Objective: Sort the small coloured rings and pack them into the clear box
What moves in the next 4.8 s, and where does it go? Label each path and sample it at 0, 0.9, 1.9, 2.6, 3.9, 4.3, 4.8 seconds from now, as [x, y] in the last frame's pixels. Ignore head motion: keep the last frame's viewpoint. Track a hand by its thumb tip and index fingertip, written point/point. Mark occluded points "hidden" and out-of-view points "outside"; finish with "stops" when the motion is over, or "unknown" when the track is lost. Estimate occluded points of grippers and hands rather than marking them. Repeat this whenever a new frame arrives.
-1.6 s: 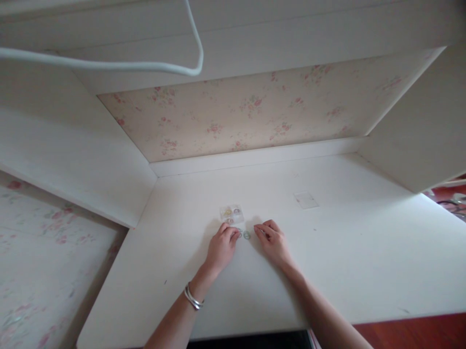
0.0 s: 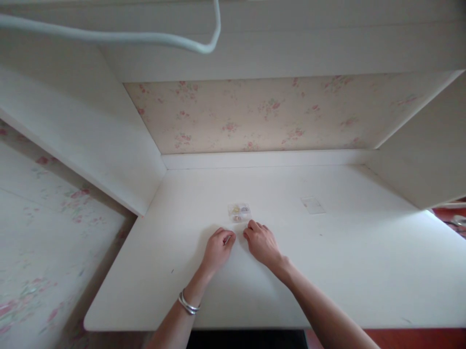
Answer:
small green ring: [253, 233] [253, 233] [253, 233] [253, 233] [255, 230] [248, 215] hidden
left hand: [234, 235]/[236, 238] [232, 239]/[236, 241] [250, 229]/[251, 231] [247, 206]/[247, 208] [236, 241]/[239, 243] [234, 239]/[237, 241] [245, 240]/[247, 241]
right hand: [247, 234]/[247, 239] [248, 206]/[246, 209] [273, 226]/[268, 227] [273, 225]/[269, 226] [259, 230]/[254, 230] [250, 216]/[247, 216] [265, 231]/[260, 231]

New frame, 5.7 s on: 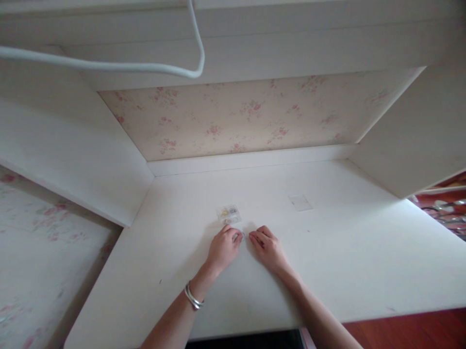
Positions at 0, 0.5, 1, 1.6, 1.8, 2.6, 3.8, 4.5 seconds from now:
clear plastic compartment box: [229, 215] [229, 215] [229, 215] [229, 215] [229, 215] [229, 215] [231, 216] [237, 231]
clear square lid: [301, 203] [301, 203] [301, 203] [301, 203] [301, 203] [302, 202] [245, 219] [248, 229]
small green ring: [242, 235] [236, 215] hidden hidden hidden hidden hidden hidden
small green ring: [245, 238] [242, 237] [243, 239] [238, 217] hidden hidden hidden hidden
left hand: [240, 234]/[242, 236] [235, 213]/[237, 215] [221, 228]/[225, 228] [219, 237]/[222, 237] [219, 237]/[223, 238] [220, 239]/[224, 240] [228, 234]/[217, 211] [235, 246]/[229, 215]
right hand: [253, 236]/[248, 237] [246, 241]/[243, 241] [246, 240]/[243, 243] [238, 217]/[237, 218] [249, 218]/[247, 220] [297, 208]/[298, 209] [252, 223]/[250, 225] [257, 221]/[254, 224]

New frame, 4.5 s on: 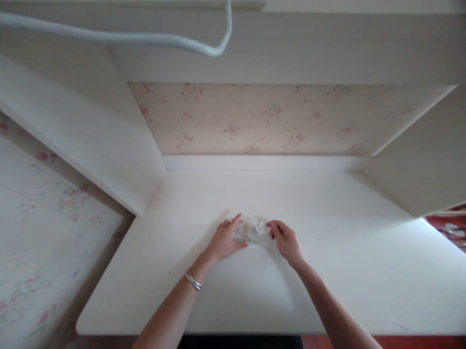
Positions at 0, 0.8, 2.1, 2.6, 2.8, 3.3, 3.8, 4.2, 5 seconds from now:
clear plastic compartment box: [245, 232] [248, 242] stops
clear square lid: [260, 231] [254, 239] stops
left hand: [247, 246]/[242, 214] [252, 259]/[249, 229] [252, 260]/[248, 231] [249, 260]/[249, 231] [250, 261]/[249, 231] [253, 261]/[249, 232] stops
right hand: [272, 223]/[267, 226] [264, 230]/[260, 232] [261, 257]/[259, 233] [261, 257]/[259, 233] [261, 257]/[259, 234] [261, 257]/[258, 233] [260, 258]/[258, 234] [260, 260]/[259, 235] [261, 251]/[258, 232]

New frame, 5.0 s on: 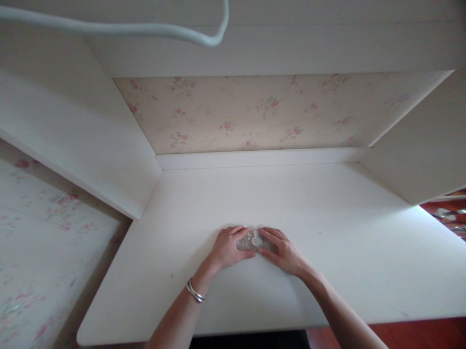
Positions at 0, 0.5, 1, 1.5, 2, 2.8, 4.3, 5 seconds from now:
clear plastic compartment box: [251, 240] [251, 240] [251, 240] [249, 239] [249, 241] [248, 233] hidden [314, 203]
clear square lid: [255, 239] [256, 239] [255, 239] [255, 239] [250, 240] [249, 231] hidden [314, 202]
left hand: [255, 256]/[251, 229] [255, 255]/[250, 229] [255, 256]/[249, 229] [251, 253]/[247, 229] [243, 234]/[243, 230] [242, 235]/[240, 221] [240, 234]/[241, 226] [244, 241]/[246, 230]
right hand: [263, 249]/[259, 230] [268, 245]/[261, 232] [266, 251]/[262, 231] [268, 239]/[261, 232] [262, 232]/[257, 240] [257, 240]/[251, 239] unknown

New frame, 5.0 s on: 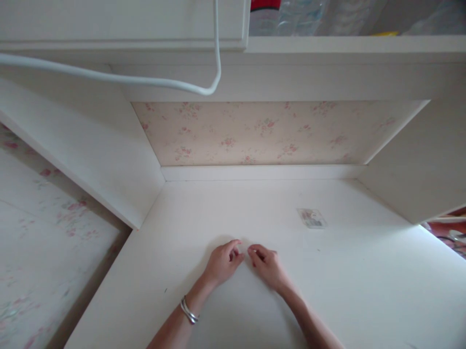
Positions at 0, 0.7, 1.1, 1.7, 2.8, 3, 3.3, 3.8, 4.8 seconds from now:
left hand: [240, 255]/[242, 244] [234, 262]/[244, 255] [233, 262]/[244, 256] [235, 262]/[243, 260] stops
right hand: [253, 248]/[248, 250] [238, 259]/[235, 265] [238, 259]/[235, 264] [240, 261]/[234, 263] stops

